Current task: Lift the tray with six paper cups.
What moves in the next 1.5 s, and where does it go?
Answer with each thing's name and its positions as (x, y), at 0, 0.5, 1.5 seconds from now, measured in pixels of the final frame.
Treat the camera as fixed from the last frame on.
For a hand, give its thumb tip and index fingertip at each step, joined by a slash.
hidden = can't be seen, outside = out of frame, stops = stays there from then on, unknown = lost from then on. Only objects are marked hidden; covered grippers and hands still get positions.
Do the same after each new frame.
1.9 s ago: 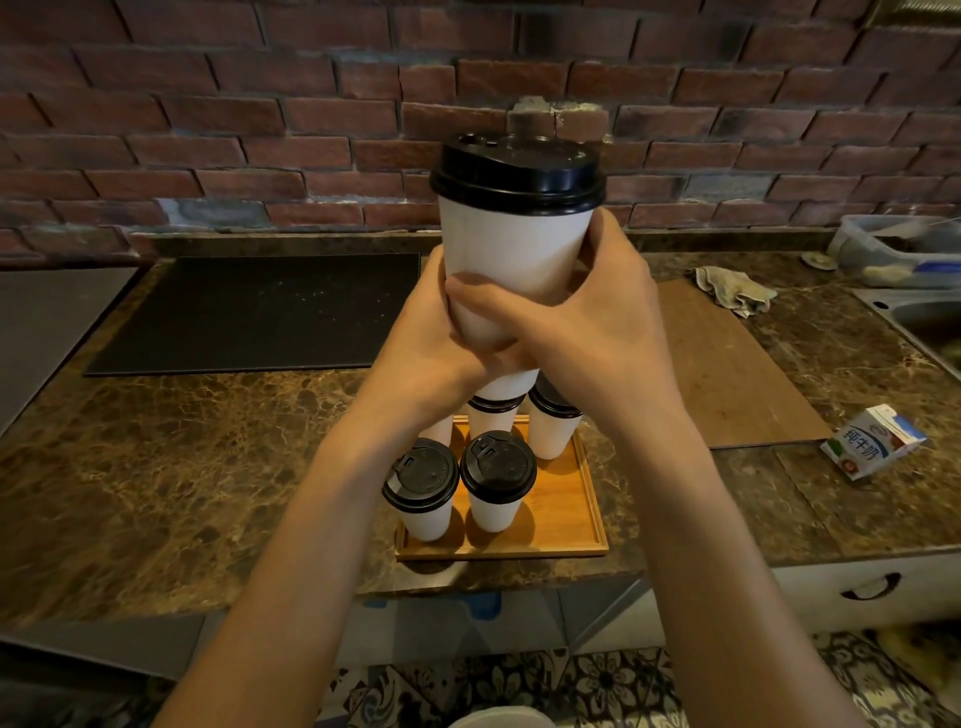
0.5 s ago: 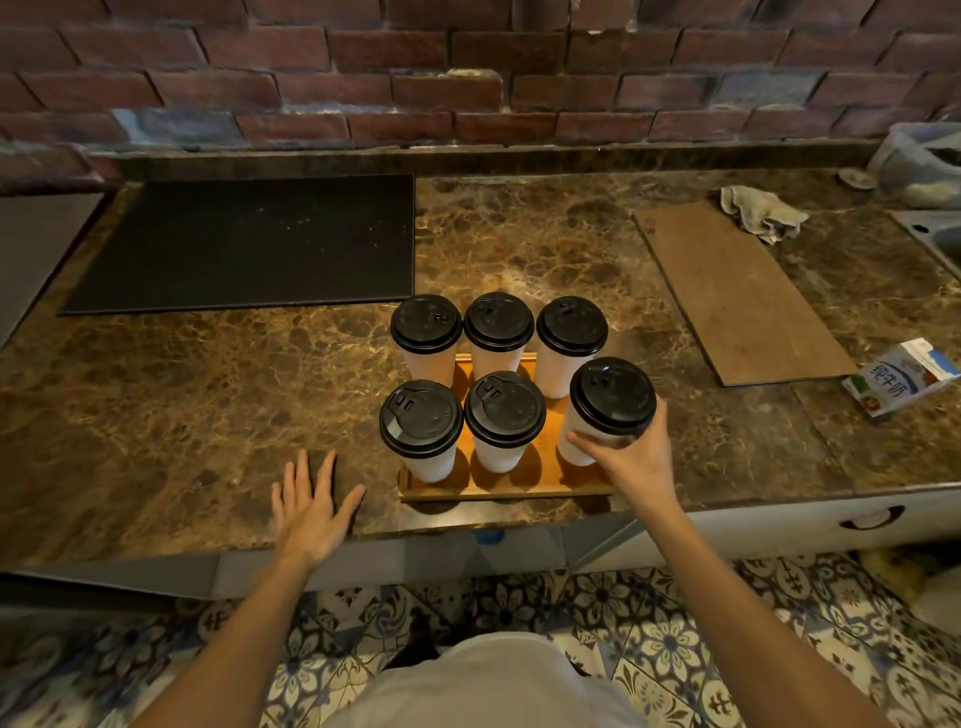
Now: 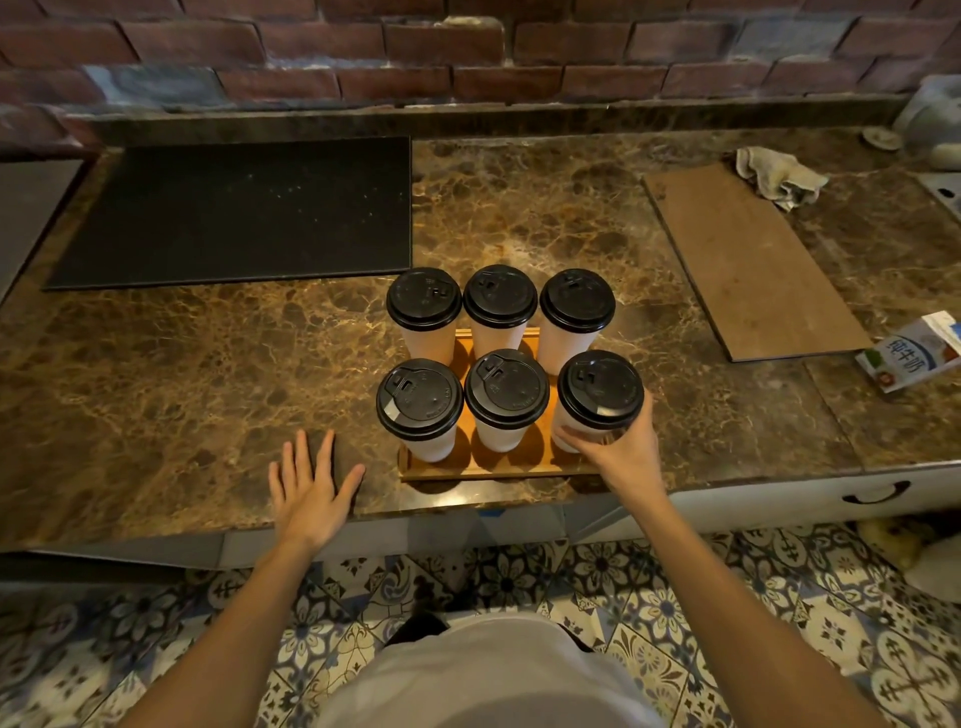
white paper cup with black lid: (593, 404) (592, 402) (603, 464)
wooden tray: (505, 410) (507, 408) (508, 461)
white paper cup with black lid: (423, 411) (423, 411) (416, 473)
white paper cup with black lid: (505, 402) (505, 402) (508, 463)
white paper cup with black lid: (426, 317) (426, 317) (425, 364)
white paper cup with black lid: (499, 312) (499, 312) (512, 371)
white paper cup with black lid: (572, 320) (572, 320) (586, 373)
left hand: (358, 461)/(325, 427) (396, 456)/(389, 444) (414, 519)/(398, 502)
right hand: (555, 435)/(613, 375) (612, 457)/(620, 446) (615, 519)/(626, 501)

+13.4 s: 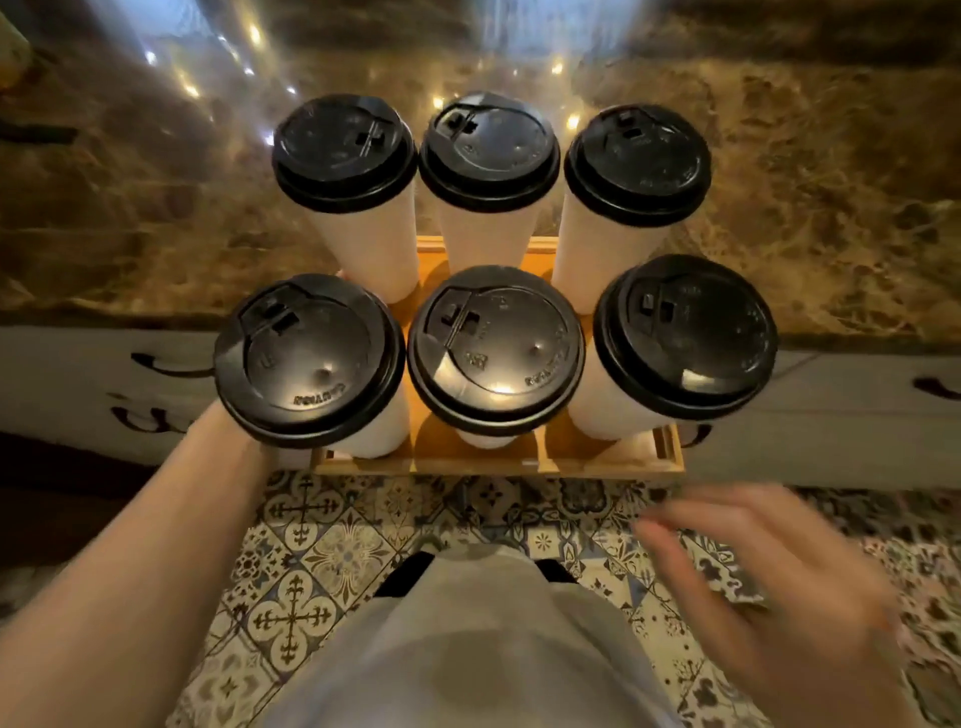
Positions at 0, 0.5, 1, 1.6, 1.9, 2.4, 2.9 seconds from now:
white paper cup with black lid: hidden (666, 341) (666, 344) (667, 338) (658, 306) (635, 190) (610, 147)
wooden tray: hidden (495, 362) (496, 360) (497, 354) (495, 330) (497, 241) (490, 184)
white paper cup with black lid: hidden (331, 359) (328, 361) (327, 353) (337, 323) (365, 213) (367, 147)
white paper cup with black lid: hidden (496, 350) (496, 353) (496, 347) (496, 318) (499, 210) (487, 156)
white paper cup with black lid: hidden (358, 192) (362, 190) (360, 184) (363, 165) (366, 78) (385, 18)
white paper cup with black lid: hidden (489, 184) (492, 184) (490, 179) (489, 157) (480, 72) (488, 20)
white paper cup with black lid: hidden (627, 200) (629, 201) (627, 195) (622, 172) (593, 75) (592, 29)

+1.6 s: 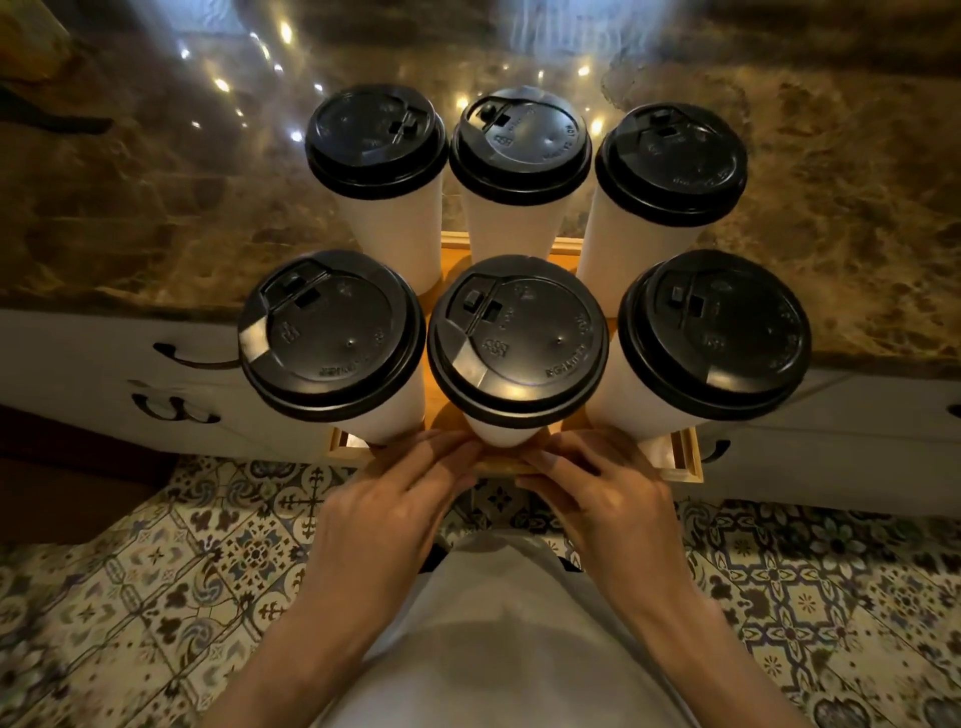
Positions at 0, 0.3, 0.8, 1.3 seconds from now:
white paper cup with black lid: (692, 351) (684, 318) (665, 198) (640, 153)
wooden tray: (515, 360) (514, 335) (520, 244) (515, 187)
white paper cup with black lid: (345, 351) (356, 321) (388, 212) (394, 146)
white paper cup with black lid: (515, 353) (516, 323) (524, 214) (514, 159)
white paper cup with black lid: (386, 183) (389, 164) (396, 77) (418, 17)
white paper cup with black lid: (517, 182) (516, 160) (512, 73) (521, 21)
white paper cup with black lid: (658, 203) (652, 179) (627, 78) (627, 32)
left hand: (465, 480)/(473, 442) (436, 464)/(471, 422) (464, 350)/(483, 325) (457, 274)/(475, 254)
right hand: (533, 484)/(531, 457) (535, 450)/(534, 426) (542, 328)/(530, 308) (520, 265)/(516, 263)

